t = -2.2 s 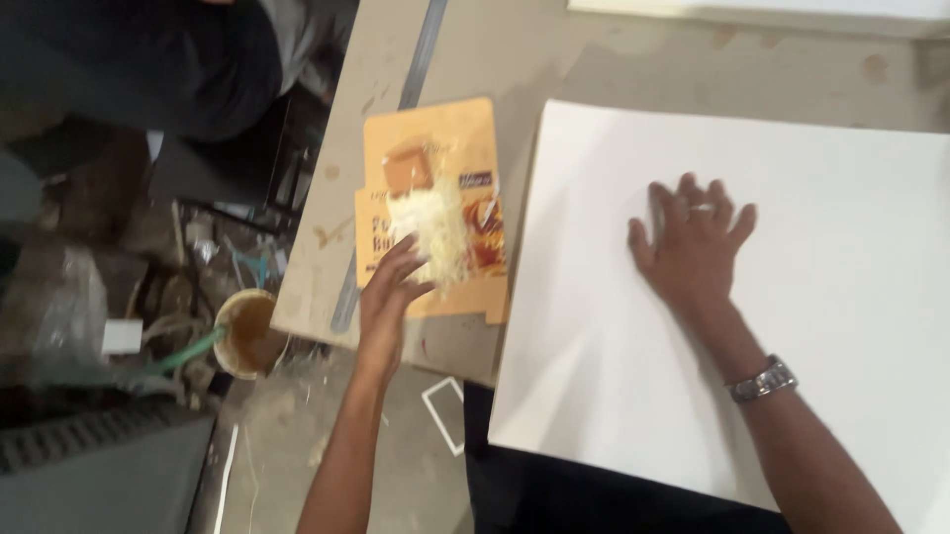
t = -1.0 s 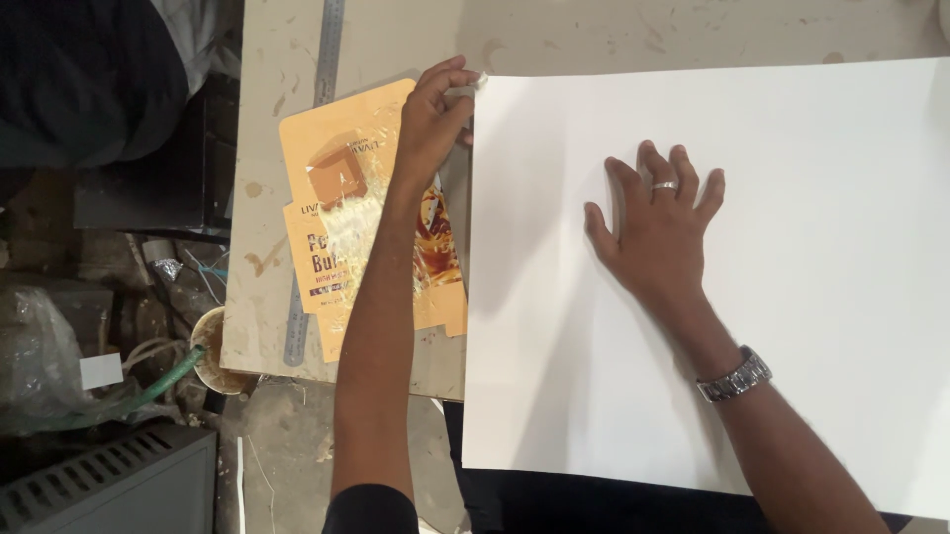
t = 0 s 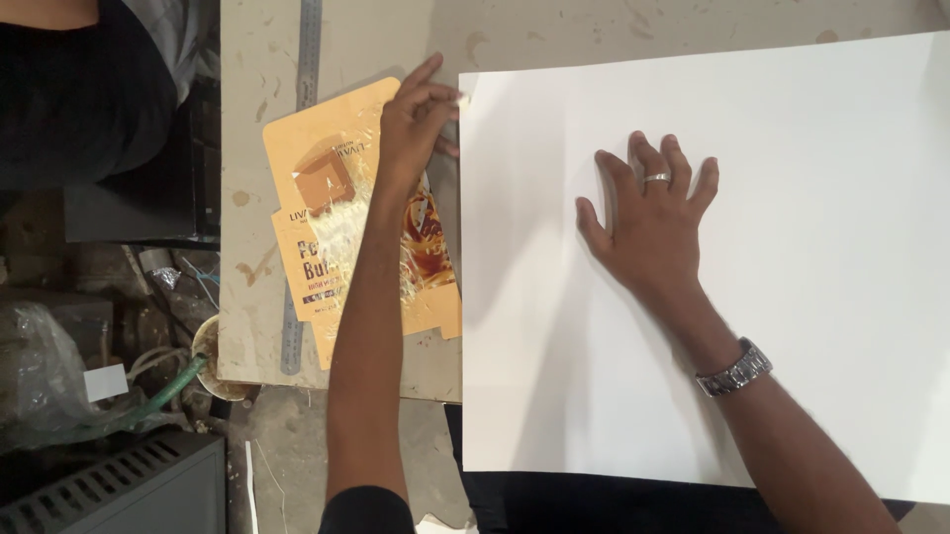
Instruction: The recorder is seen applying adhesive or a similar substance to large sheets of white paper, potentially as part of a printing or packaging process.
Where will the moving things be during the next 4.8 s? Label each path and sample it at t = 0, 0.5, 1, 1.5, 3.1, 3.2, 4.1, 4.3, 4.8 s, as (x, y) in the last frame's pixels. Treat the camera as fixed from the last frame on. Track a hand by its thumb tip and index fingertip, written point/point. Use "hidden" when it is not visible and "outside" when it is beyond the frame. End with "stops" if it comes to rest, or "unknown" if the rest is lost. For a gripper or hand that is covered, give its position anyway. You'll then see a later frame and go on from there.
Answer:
left hand: (447, 110)/(460, 93) (448, 99)/(457, 77) (448, 172)/(457, 158) (449, 252)/(464, 237) (476, 417)/(476, 416) (471, 436)/(480, 439) (467, 83)/(476, 55) (461, 126)/(480, 105) (473, 336)/(481, 326)

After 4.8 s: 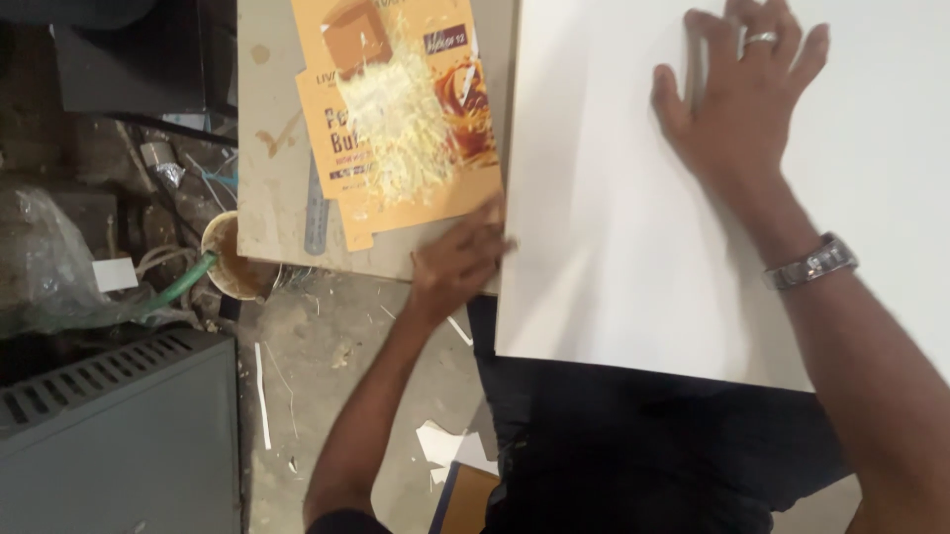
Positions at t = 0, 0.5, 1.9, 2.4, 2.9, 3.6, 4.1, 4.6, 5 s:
large white paper sheet with printed underside: (750, 163) (750, 163) (779, 162) (794, 169) (792, 177) (807, 119) outside outside outside
left hand: (497, 248)/(508, 236) (490, 383)/(521, 389) (639, 406)/(689, 361) (643, 420)/(666, 371) (642, 404)/(700, 345) (624, 370)/(574, 335) (613, 356)/(579, 315) (607, 355)/(575, 316) (600, 356)/(574, 315)
right hand: (671, 87)/(703, 29) (685, 100)/(707, 47) (699, 377)/(685, 304) (716, 370)/(708, 313) (708, 412)/(690, 332) (697, 267)/(686, 215) (585, 130)/(548, 61) outside outside

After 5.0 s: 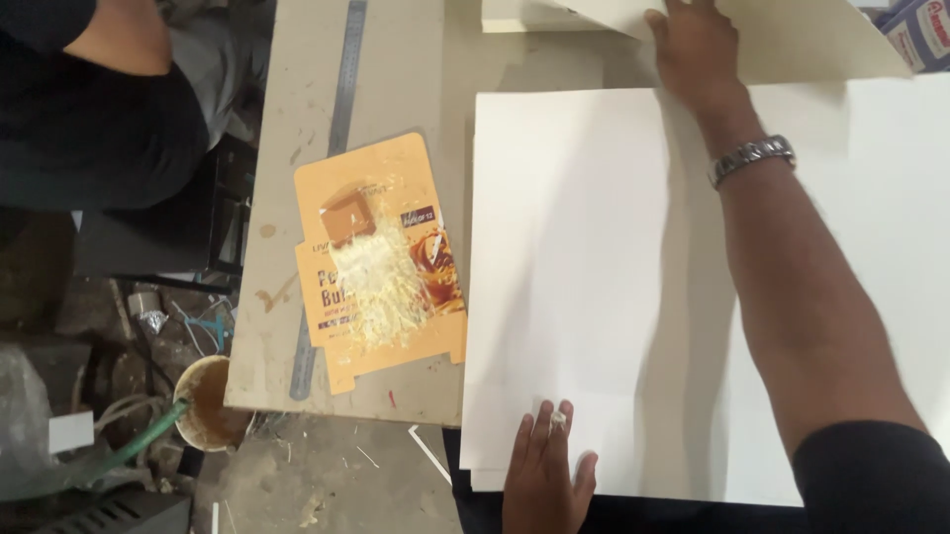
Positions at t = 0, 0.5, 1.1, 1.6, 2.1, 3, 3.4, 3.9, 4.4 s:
large white paper sheet with printed underside: (757, 27) (602, 13) outside stops
large white paper sheet: (705, 289) (705, 289) (705, 289) (704, 314) (701, 300) (702, 318) stops
stack of large white paper sheets: (705, 289) (705, 289) (705, 289) (716, 317) (711, 303) (702, 318) stops
blue and white glue tub with red lid: (920, 33) (920, 33) (920, 33) (920, 33) (920, 33) (920, 33) outside (938, 66) (940, 47)
left hand: (591, 458)/(561, 418) (587, 466)/(560, 430) (585, 460)/(565, 416) (660, 530)/(605, 449) (628, 517)/(593, 433) (704, 280)/(661, 214) (704, 283)/(664, 220) (709, 287)/(671, 224) (634, 412)/(570, 344)
right hand: (650, 15)/outside (621, 26)/(644, 17) (767, 83)/(760, 65) (634, 172)/(660, 122) (690, 166)/(719, 116) outside (894, 74)/outside (911, 89)/outside (896, 134)/(946, 88)

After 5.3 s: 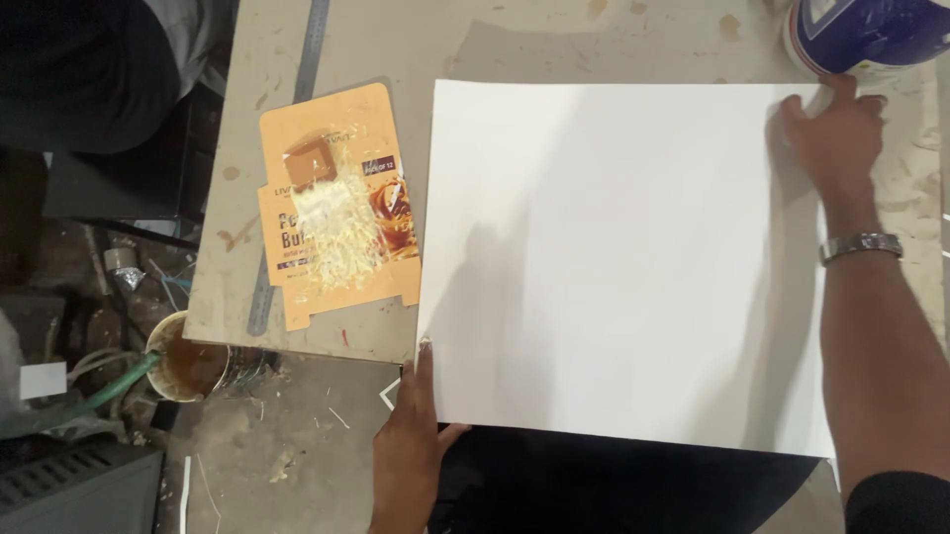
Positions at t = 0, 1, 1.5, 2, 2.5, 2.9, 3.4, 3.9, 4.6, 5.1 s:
large white paper sheet: (631, 260) (647, 252) (635, 253) (639, 259) (651, 259) (638, 264) (645, 277) (638, 278) (640, 268) (640, 268)
stack of large white paper sheets: (631, 260) (647, 252) (635, 253) (639, 259) (651, 259) (638, 264) (645, 277) (638, 278) (640, 268) (640, 268)
left hand: (467, 425)/(422, 344) (481, 425)/(431, 345) (441, 383)/(378, 350) (439, 383)/(374, 351) (455, 394)/(382, 358) (431, 398)/(366, 365) (434, 406)/(362, 370) (436, 408)/(367, 368) (457, 443)/(437, 359) (339, 227)/(316, 197)
right hand: (789, 107)/(833, 80) (840, 144)/(892, 128) (809, 159)/(824, 172) (817, 169)/(829, 177) (820, 173)/(843, 197) (811, 178)/(835, 206) (701, 193)/(728, 164) (562, 147)/(586, 99) (526, 178)/(535, 139) (521, 180)/(532, 146)

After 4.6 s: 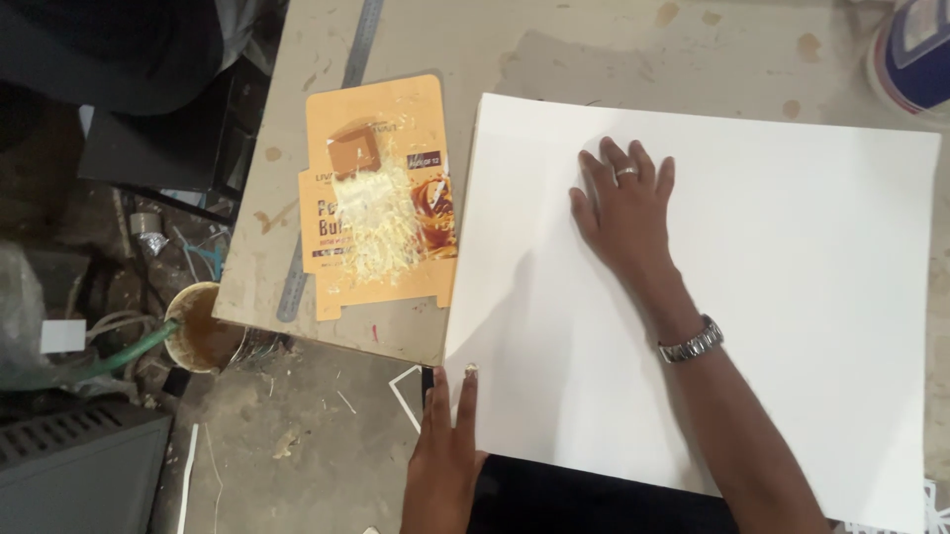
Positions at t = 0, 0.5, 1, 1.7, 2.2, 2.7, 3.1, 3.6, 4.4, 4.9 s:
left hand: (482, 455)/(472, 369) (384, 224)/(365, 193) (387, 218)/(374, 195) (395, 294)/(389, 285) (472, 139)/(479, 107) (482, 121)/(490, 102) (475, 128)/(489, 111) (480, 128)/(489, 123) (465, 176)/(482, 169) (454, 293)/(467, 285)
right hand: (579, 192)/(593, 153) (575, 194)/(589, 160) (578, 194)/(592, 163) (579, 194)/(592, 161) (572, 200)/(594, 162) (572, 197)/(595, 158) (571, 196)/(594, 162) (574, 193)/(596, 158) (572, 196)/(596, 167) (592, 197)/(606, 169)

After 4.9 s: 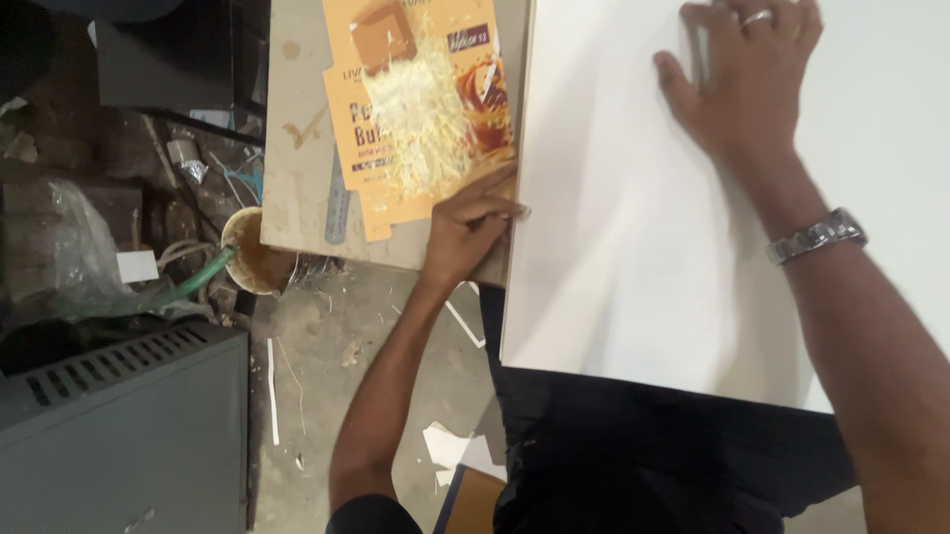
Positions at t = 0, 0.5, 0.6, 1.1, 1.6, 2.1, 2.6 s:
left hand: (504, 215)/(519, 204) (500, 359)/(513, 354) (495, 372)/(506, 369) (516, 26)/outside outside (522, 234)/(526, 181) (613, 371)/(667, 313)

